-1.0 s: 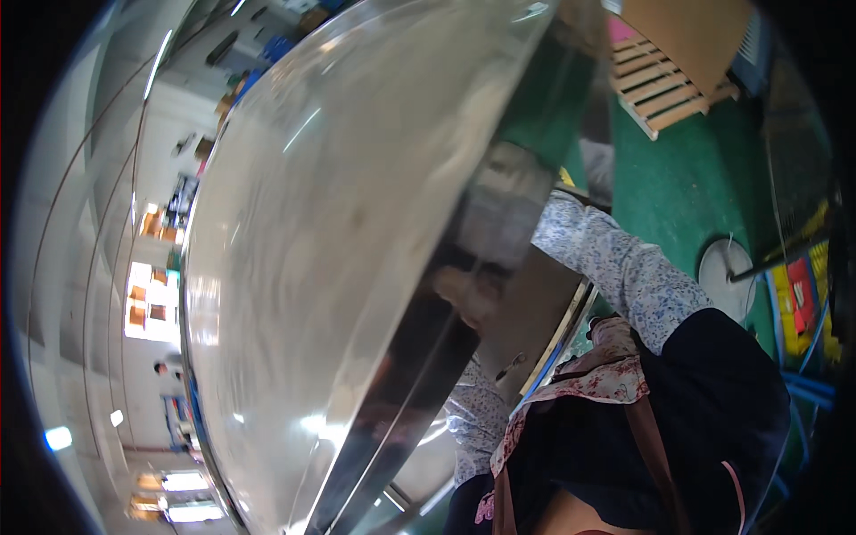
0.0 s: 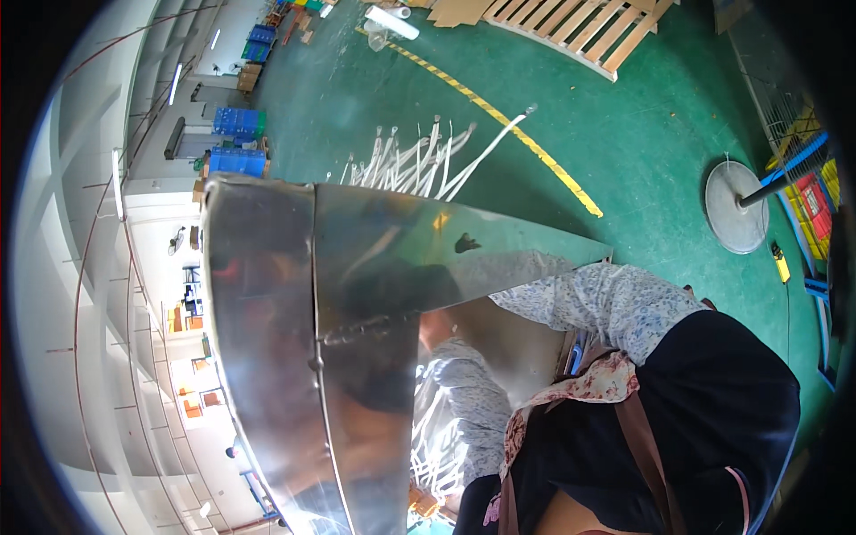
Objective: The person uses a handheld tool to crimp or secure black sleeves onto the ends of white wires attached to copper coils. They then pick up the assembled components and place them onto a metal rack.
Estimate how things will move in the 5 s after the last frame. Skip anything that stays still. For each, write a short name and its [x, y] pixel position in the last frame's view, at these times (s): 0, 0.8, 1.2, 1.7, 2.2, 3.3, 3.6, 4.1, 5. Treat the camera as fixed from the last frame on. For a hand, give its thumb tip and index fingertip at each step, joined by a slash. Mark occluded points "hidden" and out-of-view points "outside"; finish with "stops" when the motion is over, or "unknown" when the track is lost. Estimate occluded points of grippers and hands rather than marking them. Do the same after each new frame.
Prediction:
left hand: [394, 291]/[399, 280] [433, 396]/[441, 359] [457, 499]/[446, 487] [447, 504]/[442, 494] [454, 489]/[448, 481] [454, 291]/[451, 276] [450, 279]/[442, 266] [450, 292]/[454, 270] [447, 506]/[445, 488]
right hand: [405, 276]/[409, 259] [431, 250]/[431, 234] [483, 433]/[468, 425] [492, 423]/[476, 420] [512, 395]/[492, 399] [509, 209]/[499, 170] [482, 245]/[489, 205] [505, 262]/[498, 221] [463, 444]/[443, 444]

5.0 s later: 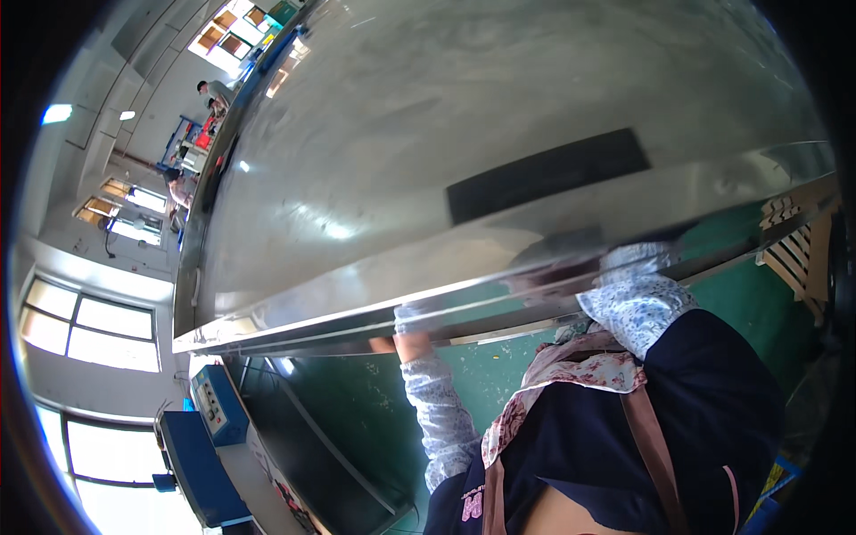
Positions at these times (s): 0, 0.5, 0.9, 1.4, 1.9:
copper coil with white wires: hidden hidden [684, 197] [665, 190] [653, 207]
left hand: [398, 285]/[410, 267] [384, 261]/[395, 241] [422, 238]/[422, 211] [625, 189]/[624, 183] [611, 199]/[618, 192]
right hand: [461, 253]/[448, 232] [503, 264]/[488, 241] [568, 194]/[552, 169] [699, 185]/[697, 169] [746, 251]/[737, 246]

